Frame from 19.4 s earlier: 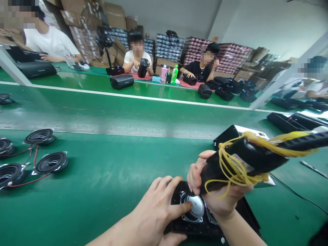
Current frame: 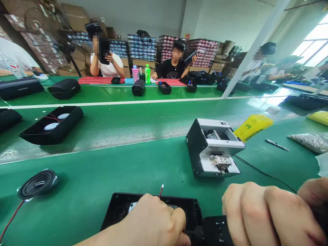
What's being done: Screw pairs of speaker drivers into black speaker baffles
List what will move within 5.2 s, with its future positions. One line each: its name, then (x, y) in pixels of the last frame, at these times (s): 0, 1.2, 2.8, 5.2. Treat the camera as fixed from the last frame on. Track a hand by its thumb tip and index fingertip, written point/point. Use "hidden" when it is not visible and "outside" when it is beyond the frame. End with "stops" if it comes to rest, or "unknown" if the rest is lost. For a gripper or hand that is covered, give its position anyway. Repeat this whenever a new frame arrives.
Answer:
black electric screwdriver with yellow cord: (282, 226) hidden hidden (285, 240)
black speaker baffle with two drivers: (153, 220) (160, 225) (163, 225) (168, 215)
left hand: (187, 237)/(171, 231) (174, 240)/(175, 222) (176, 244)/(176, 224) outside/(181, 216)

